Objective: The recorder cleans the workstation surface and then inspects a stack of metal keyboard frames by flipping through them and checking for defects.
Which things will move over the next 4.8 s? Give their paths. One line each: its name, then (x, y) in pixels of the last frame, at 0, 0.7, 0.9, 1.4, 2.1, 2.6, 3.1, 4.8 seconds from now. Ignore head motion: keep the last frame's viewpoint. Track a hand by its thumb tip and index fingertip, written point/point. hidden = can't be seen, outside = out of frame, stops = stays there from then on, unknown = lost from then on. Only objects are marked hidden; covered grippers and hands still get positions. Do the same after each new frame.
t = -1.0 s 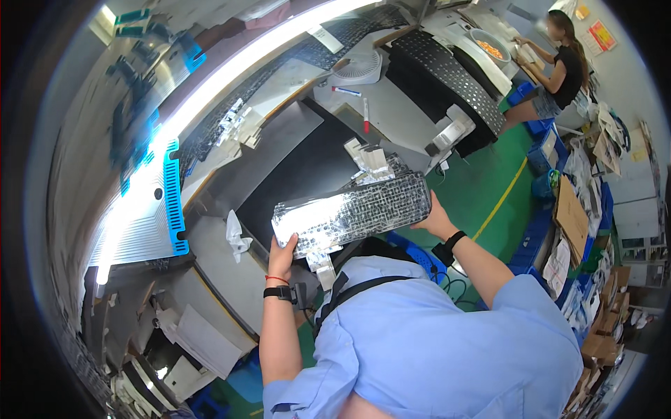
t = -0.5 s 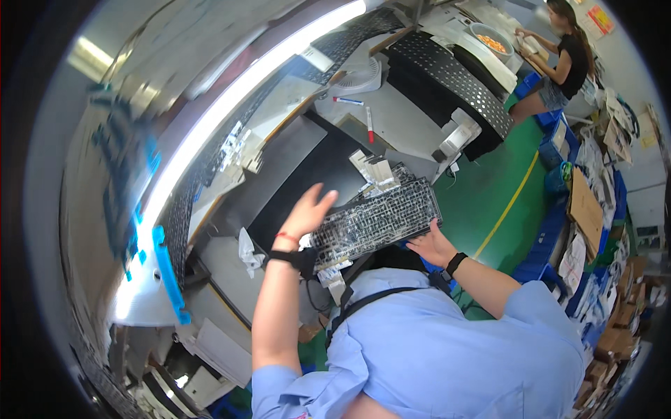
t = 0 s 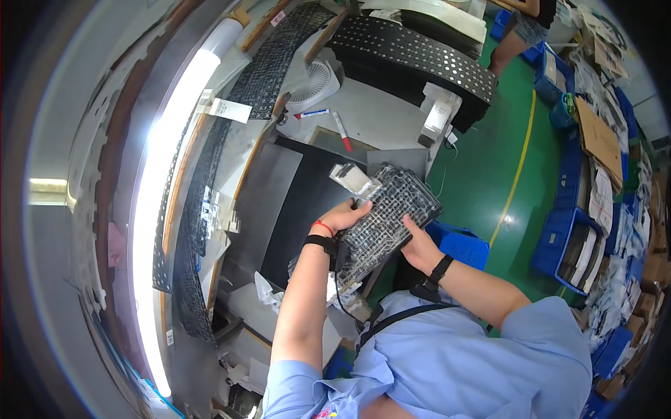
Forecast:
stack of metal keyboard frames: (375, 223) (362, 228) (341, 242) stops
crumpled white cloth: (267, 292) (267, 292) (267, 292) (267, 297) (367, 349) (319, 332) (273, 306) (297, 309)
small gray sheets: hidden hidden (330, 345) (347, 314) hidden hidden (358, 306) (298, 384)
left hand: (369, 205)/(359, 207) (324, 225)/(309, 213) (305, 323)/(301, 307) (348, 330)/(355, 321) (373, 298)/(364, 295) (368, 300)/(368, 294) (368, 311)/(370, 304) (310, 384)/(305, 377)
right hand: (404, 217)/(396, 212) (395, 215)/(394, 215) (402, 239)/(405, 240) (272, 326)/(257, 317) (342, 354)/(339, 355) (322, 342)/(319, 341) (286, 323)/(282, 320) (302, 318)/(299, 315)

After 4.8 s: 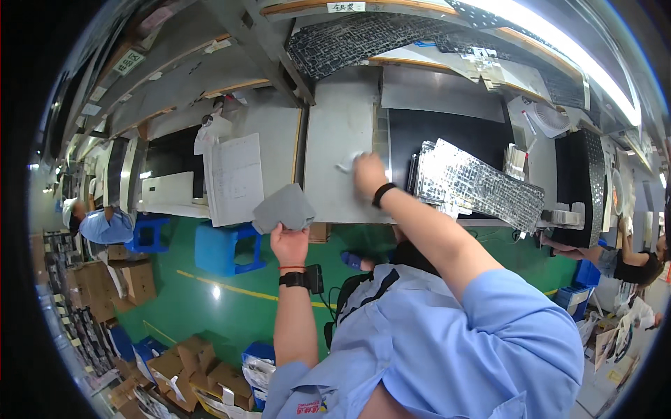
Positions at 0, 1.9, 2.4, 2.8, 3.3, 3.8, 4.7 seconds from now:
stack of metal keyboard frames: (478, 186) (478, 186) (477, 184) (476, 188) (482, 187) (471, 187) (568, 178)
crumpled white cloth: (350, 163) (341, 133) stops
small gray sheets: (283, 209) (351, 205) stops
left hand: (279, 223)/(282, 212) (306, 227)/(313, 226) (405, 175)/(387, 166) (402, 180)/(391, 167) (399, 156)/(406, 161) (379, 176)/(399, 171) (553, 225)/(549, 210)
right hand: (356, 174)/(356, 169) (379, 242)/(375, 222) (508, 238)/(532, 196) (516, 223)/(524, 179) (527, 189)/(514, 189) (510, 196)/(519, 159) (558, 173)/(573, 162)

